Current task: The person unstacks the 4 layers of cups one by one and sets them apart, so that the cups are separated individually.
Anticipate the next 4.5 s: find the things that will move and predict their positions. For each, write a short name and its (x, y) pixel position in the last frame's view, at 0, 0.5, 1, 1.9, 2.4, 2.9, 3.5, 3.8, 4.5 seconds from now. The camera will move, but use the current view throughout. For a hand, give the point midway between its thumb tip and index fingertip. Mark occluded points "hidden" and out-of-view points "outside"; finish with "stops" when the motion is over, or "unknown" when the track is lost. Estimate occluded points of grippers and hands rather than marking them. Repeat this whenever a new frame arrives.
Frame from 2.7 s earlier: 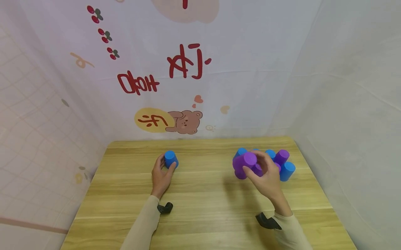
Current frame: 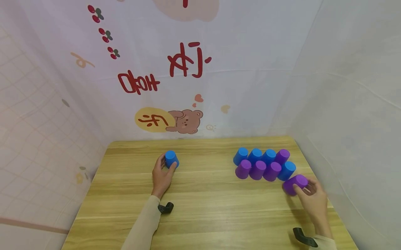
blue plastic cup: hidden (172, 160) (172, 160) (190, 158) (218, 165) (249, 180) (267, 187) (272, 188) (277, 184)

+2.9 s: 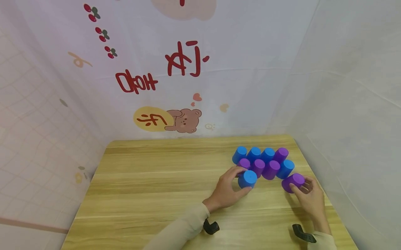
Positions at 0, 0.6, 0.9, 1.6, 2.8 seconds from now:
blue plastic cup: (247, 179) (266, 186) (271, 186) (276, 182) (276, 183)
left hand: (251, 181) (270, 187) (274, 186) (279, 182) (270, 186)
right hand: (298, 183) (298, 183) (298, 183) (298, 183) (304, 176)

